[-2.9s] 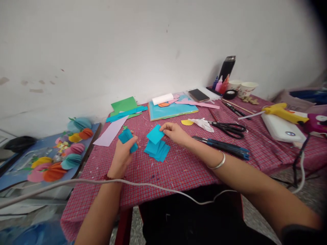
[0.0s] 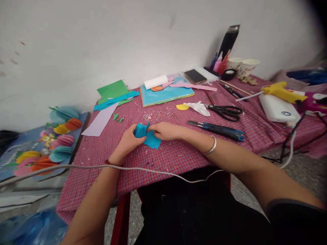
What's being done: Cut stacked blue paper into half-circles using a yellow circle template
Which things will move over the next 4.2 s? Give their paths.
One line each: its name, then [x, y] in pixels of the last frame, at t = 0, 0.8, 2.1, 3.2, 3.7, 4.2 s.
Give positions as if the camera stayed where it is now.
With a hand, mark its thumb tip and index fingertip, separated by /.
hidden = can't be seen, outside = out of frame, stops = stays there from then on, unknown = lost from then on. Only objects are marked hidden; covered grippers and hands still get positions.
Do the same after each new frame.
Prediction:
right hand: [156, 133]/[148, 134] [166, 132]/[158, 139] [160, 137]/[155, 142] [160, 142]/[158, 139] [158, 139]/[159, 139] [157, 134]/[160, 136]

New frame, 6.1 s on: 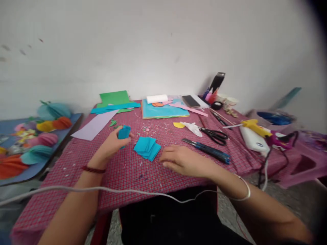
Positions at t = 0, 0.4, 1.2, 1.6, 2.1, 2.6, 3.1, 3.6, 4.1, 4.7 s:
stack of blue paper rectangles: [124, 132] [140, 136] [139, 141] [140, 142] [138, 141] [121, 133] [132, 138] [139, 142] [136, 140] [137, 140]
blue paper rectangle: hidden hidden hidden hidden [150, 143] [149, 131] [148, 148] hidden hidden hidden
blue paper rectangle: hidden hidden hidden hidden hidden hidden hidden hidden [148, 141] [148, 148]
left hand: [131, 139]/[132, 134] [140, 143]/[138, 139] [149, 150]/[147, 143] [151, 151]/[148, 144] [146, 147]/[146, 141] [128, 135]/[130, 127] [143, 145]/[138, 136] [148, 152]/[145, 140] [144, 147]/[143, 142] [144, 146]/[140, 138]
right hand: [163, 167]/[160, 169] [157, 158]/[153, 153] [147, 143]/[149, 139] [148, 145]/[151, 141] [154, 138]/[150, 133] [157, 131]/[156, 129] [147, 140]/[146, 136] [148, 146]/[147, 138] [153, 135]/[155, 137] [148, 139]/[148, 136]

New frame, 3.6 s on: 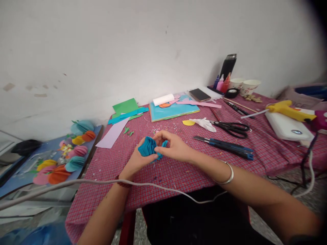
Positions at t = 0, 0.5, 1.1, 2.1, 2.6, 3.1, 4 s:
blue paper rectangle: hidden [157, 145] [158, 152] [158, 152] hidden hidden hidden
left hand: [158, 155]/[153, 144] [154, 151]/[152, 146] [154, 150]/[149, 142] [156, 153]/[150, 139] [157, 153]/[150, 139] [152, 149]/[145, 135] [153, 147]/[148, 136]
right hand: [156, 150]/[154, 142] [160, 138]/[162, 140] [156, 143]/[156, 140] [155, 147]/[153, 138] [158, 141]/[155, 140] [162, 139]/[163, 139] [164, 143]/[165, 145]

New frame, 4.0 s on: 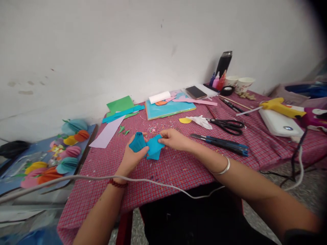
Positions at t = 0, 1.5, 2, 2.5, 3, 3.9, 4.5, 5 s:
stack of blue paper rectangles: [137, 143] [140, 146] [132, 141] [142, 144] [143, 145] [144, 144] [127, 141] [136, 143]
blue paper rectangle: hidden [152, 145] [153, 139] [163, 159] stops
left hand: [149, 146]/[145, 135] [150, 149]/[147, 136] [145, 143]/[138, 133] [154, 151]/[147, 136] [156, 152]/[150, 138] [156, 151]/[149, 139] [139, 140]/[136, 132] [149, 146]/[146, 136]
right hand: [160, 141]/[162, 143] [156, 148]/[155, 145] [160, 136]/[163, 138] [152, 148]/[151, 143] [155, 144]/[155, 144] [154, 143]/[155, 143] [160, 132]/[164, 135] [158, 133]/[163, 136]

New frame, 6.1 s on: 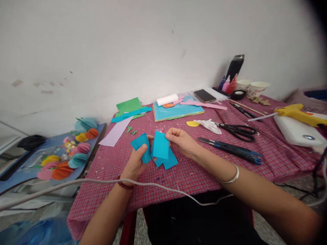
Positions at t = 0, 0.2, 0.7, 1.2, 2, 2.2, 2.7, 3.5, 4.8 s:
stack of blue paper rectangles: [142, 146] [143, 147] [144, 147] [134, 145] [148, 157] [137, 146] [132, 140] [141, 141] [147, 142]
blue paper rectangle: [161, 146] [160, 150] [161, 154] [159, 150] [161, 143] [164, 141] [161, 154] [161, 154] hidden
blue paper rectangle: hidden hidden [152, 153] [150, 147] [152, 143] [152, 142] [149, 142] [159, 150] [157, 145]
left hand: [148, 144]/[154, 139] [152, 148]/[154, 139] [154, 153]/[155, 143] [149, 145]/[145, 138] [151, 151]/[150, 144] [147, 144]/[142, 138] [144, 141]/[140, 134] [147, 146]/[147, 142] [151, 148]/[151, 144]
right hand: [165, 135]/[169, 140] [164, 138]/[168, 142] [163, 140]/[166, 143] [161, 143]/[161, 139] [161, 142]/[164, 144] [164, 142]/[171, 145] [166, 142]/[157, 135] [176, 145]/[176, 149] [168, 145]/[164, 146]

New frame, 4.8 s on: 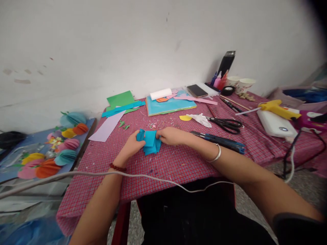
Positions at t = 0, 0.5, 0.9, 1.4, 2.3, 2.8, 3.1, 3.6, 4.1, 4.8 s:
left hand: [144, 142]/[145, 139] [149, 141]/[144, 136] [159, 149]/[151, 140] [157, 149]/[153, 139] [147, 139]/[142, 129] [156, 143]/[148, 132] [155, 142]/[148, 133] [154, 140]/[146, 130] [155, 143]/[148, 133] [155, 142]/[151, 133]
right hand: [161, 138]/[158, 140] [155, 136]/[156, 138] [152, 148]/[152, 140] [153, 144]/[154, 141] [155, 133]/[154, 124] [151, 143]/[148, 129] [154, 139]/[148, 130] [161, 131]/[156, 122] [155, 129]/[157, 131] [150, 143]/[149, 135]

